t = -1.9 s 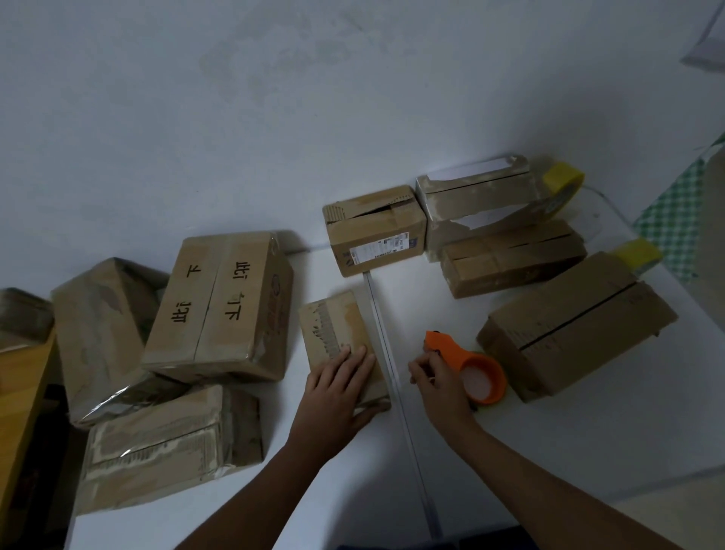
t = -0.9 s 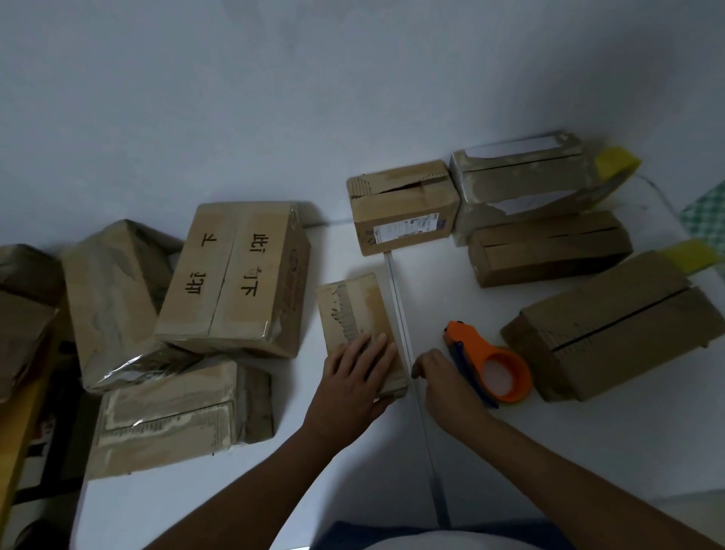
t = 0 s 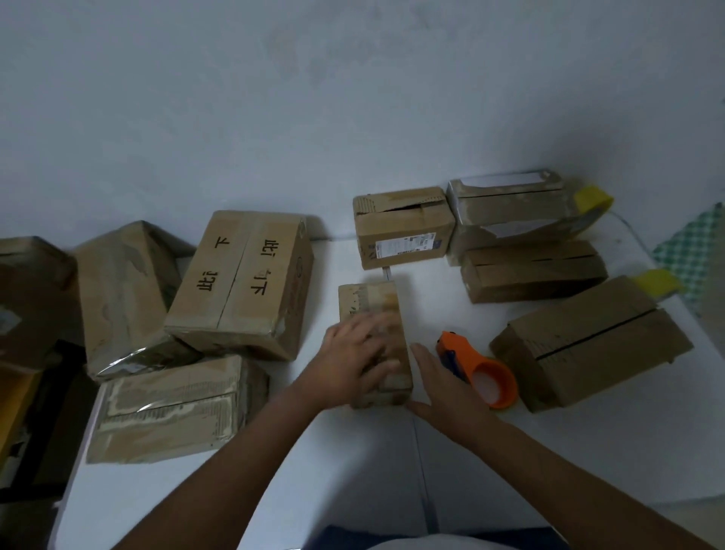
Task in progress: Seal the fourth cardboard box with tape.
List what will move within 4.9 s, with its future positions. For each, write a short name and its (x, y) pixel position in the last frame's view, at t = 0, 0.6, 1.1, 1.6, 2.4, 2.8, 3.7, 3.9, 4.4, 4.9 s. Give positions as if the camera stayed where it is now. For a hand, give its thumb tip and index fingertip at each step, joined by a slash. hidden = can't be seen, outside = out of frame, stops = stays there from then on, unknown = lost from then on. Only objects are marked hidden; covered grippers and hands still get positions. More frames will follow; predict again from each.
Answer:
small oblong cardboard box with torn top surface: (375, 344) (383, 347) (386, 352) (385, 351) (386, 351) (386, 350) (374, 357) (372, 360) (366, 351) (364, 355)
left hand: (396, 362)/(398, 334) (319, 392)/(351, 409) (339, 407)/(343, 412) (346, 400)/(351, 401) (352, 421)/(364, 391) (356, 410)/(348, 389) (360, 394)/(386, 351) (396, 407)/(378, 357) (389, 411)/(378, 351) (374, 414)/(383, 369)
right hand: (399, 395)/(408, 339) (370, 408)/(365, 368) (372, 414)/(366, 371) (373, 411)/(365, 369) (375, 409)/(367, 369) (372, 412)/(367, 371) (429, 346)/(433, 323) (422, 340)/(423, 324) (468, 380)/(472, 379) (481, 376)/(476, 369)

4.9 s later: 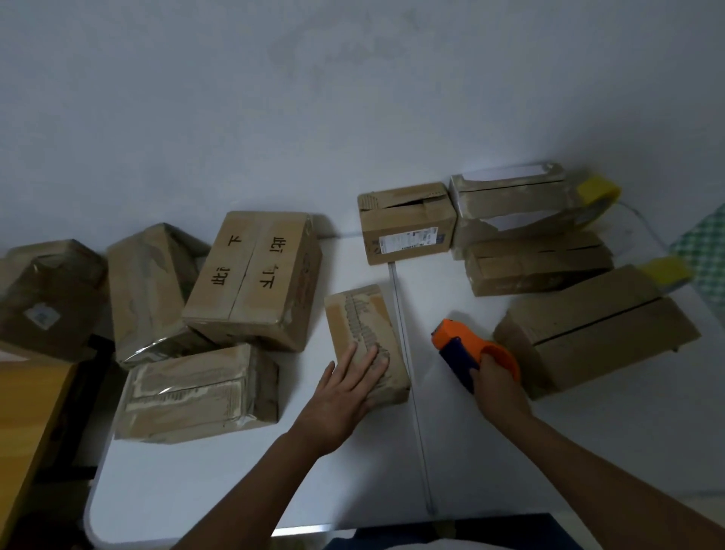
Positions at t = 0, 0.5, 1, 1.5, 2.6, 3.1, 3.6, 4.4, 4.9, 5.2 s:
small oblong cardboard box with torn top surface: (367, 345) (394, 327) (390, 322) (390, 322) (390, 322) (390, 322) (390, 322) (386, 319) (383, 330) (381, 330)
orange and blue tape dispenser: (475, 356) (479, 362) (474, 368) (477, 373) (491, 369) (475, 373) (468, 380) (472, 381) (473, 397) (483, 397)
left hand: (373, 398)/(383, 356) (411, 357)/(421, 318) (425, 338)/(437, 349) (434, 352)/(441, 357) (351, 359)/(345, 362) (360, 347)/(338, 346) (354, 344)/(336, 342) (414, 352)/(423, 321) (410, 364)/(417, 332) (410, 362)/(416, 333)
right hand: (477, 363)/(474, 357) (497, 348)/(503, 371) (490, 350)/(501, 370) (493, 354)/(503, 372) (477, 346)/(517, 358) (460, 348)/(501, 364) (457, 357)/(494, 373) (461, 357)/(500, 378) (467, 375)/(503, 381) (473, 375)/(512, 392)

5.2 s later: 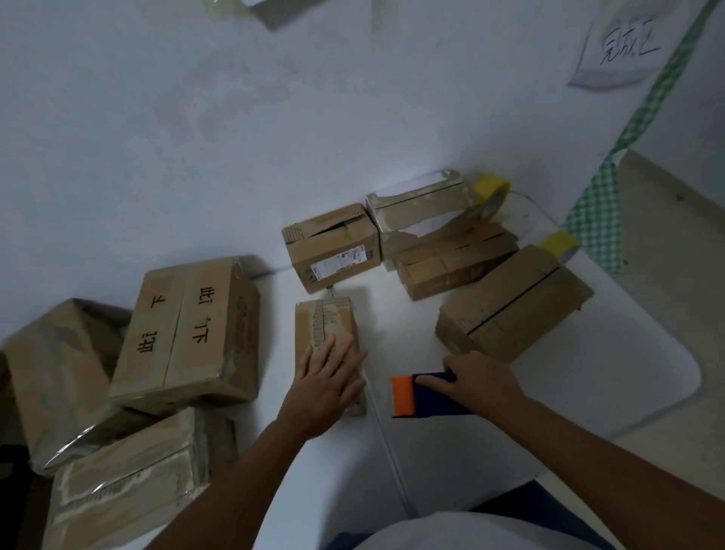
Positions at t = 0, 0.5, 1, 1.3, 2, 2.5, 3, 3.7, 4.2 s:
orange and blue tape dispenser: (434, 395) (423, 384) (430, 385) (417, 364) (421, 369) stops
left hand: (359, 380)/(361, 350) (358, 384)/(357, 383) (355, 386)/(354, 383) (356, 382)/(355, 381) (346, 389)/(348, 363) (357, 419)/(347, 366) (361, 404)/(348, 364) (359, 406)/(348, 363) (359, 411)/(348, 361)
right hand: (418, 377)/(456, 383) (419, 372)/(438, 366) (413, 364)/(432, 368) (408, 373)/(404, 363) (380, 383)/(377, 379) (380, 375)/(376, 383) (371, 371)/(368, 377) (372, 393)/(365, 382) (353, 405)/(362, 388)

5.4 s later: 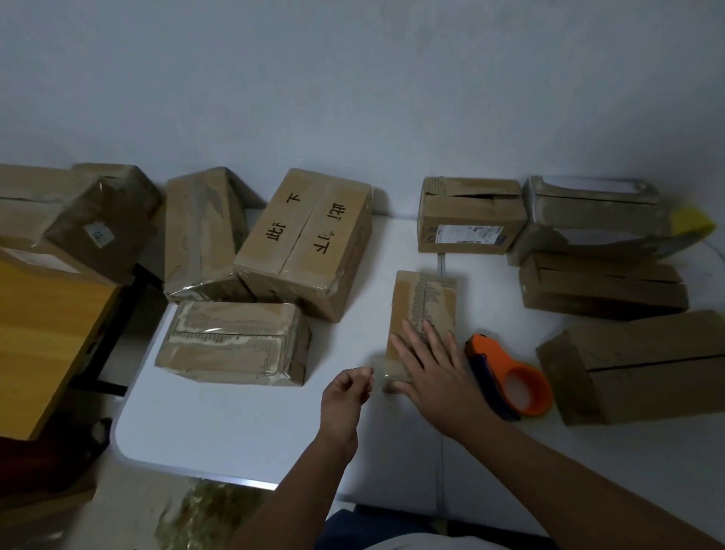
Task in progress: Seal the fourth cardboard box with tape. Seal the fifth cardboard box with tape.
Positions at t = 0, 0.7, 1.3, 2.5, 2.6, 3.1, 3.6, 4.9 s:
small oblong cardboard box with torn top surface: (421, 330) (422, 331) (421, 330) (348, 343) (340, 345) (335, 346) (328, 346) (328, 346)
orange and blue tape dispenser: (507, 378) (507, 378) (507, 378) (507, 378) (507, 378) (506, 374) (554, 308) (552, 276)
small cardboard box with white shipping label: (470, 214) (470, 214) (470, 214) (470, 214) (470, 214) (470, 214) (470, 214) (490, 284)
left hand: (369, 373)/(374, 380) (378, 367)/(369, 356) (374, 395)/(394, 365) (377, 358)/(364, 324) (380, 359)/(370, 317) (380, 358)/(390, 319) (454, 321)/(468, 288) (471, 318)/(506, 268)
right hand: (397, 383)/(401, 338) (398, 381)/(400, 337) (395, 381)/(400, 339) (391, 340)/(377, 342) (388, 346)/(372, 350) (489, 391)/(509, 402) (601, 308)/(581, 312) (594, 247)/(586, 276)

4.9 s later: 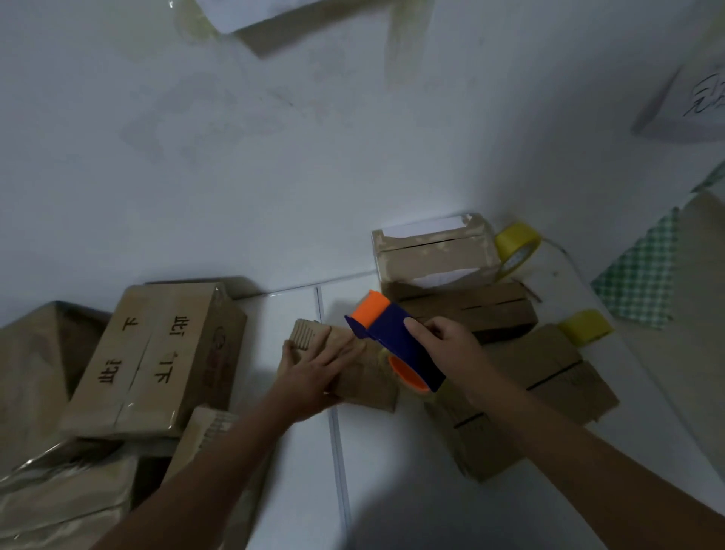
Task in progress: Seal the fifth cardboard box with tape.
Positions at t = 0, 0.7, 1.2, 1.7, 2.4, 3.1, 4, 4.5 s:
orange and blue tape dispenser: (395, 342) (398, 423) (383, 432) (383, 435) (383, 436) (385, 432) (388, 431) (381, 420)
small cardboard box with white shipping label: (346, 364) (369, 418) (373, 423) (366, 417) stops
left hand: (341, 401)/(358, 341) (370, 430)/(361, 378) (335, 387)/(347, 370) (346, 382)/(353, 391) (341, 385)/(351, 389) (340, 377)/(344, 377) (295, 352)/(293, 346) (306, 362)/(307, 359)
right hand: (406, 319)/(415, 343) (409, 399)/(413, 408) (394, 410)/(401, 414) (394, 413)/(402, 418) (391, 416)/(400, 419) (395, 410)/(402, 414) (388, 408)/(408, 411) (382, 395)/(406, 412)

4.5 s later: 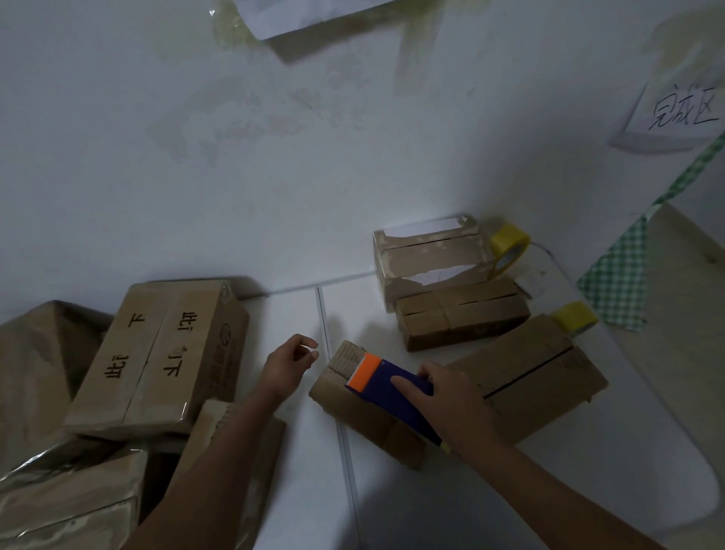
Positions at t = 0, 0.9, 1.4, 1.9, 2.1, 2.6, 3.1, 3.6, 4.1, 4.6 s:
orange and blue tape dispenser: (398, 397) (395, 394) (430, 423) (413, 437) (408, 430) (411, 431) (450, 464) (417, 447) (420, 453) (426, 462)
small cardboard box with white shipping label: (369, 405) (375, 406) (383, 405) (357, 400) (354, 398) (351, 399) (361, 400) (338, 383) (334, 378) (331, 381)
left hand: (315, 354)/(316, 352) (330, 356)/(336, 348) (334, 358)/(340, 356) (309, 353)/(313, 350) (329, 361)/(317, 323) (330, 427)/(365, 354) (334, 428)/(370, 356) (363, 389)/(365, 346) (361, 379)/(359, 343) (375, 405)/(368, 367)
right hand: (396, 375)/(418, 392) (391, 366)/(413, 378) (425, 400)/(457, 426) (408, 420)/(441, 445) (404, 411)/(433, 437) (411, 413)/(437, 436) (451, 447)/(476, 475) (417, 429)/(440, 457) (422, 436)/(443, 462) (427, 443)/(447, 468)

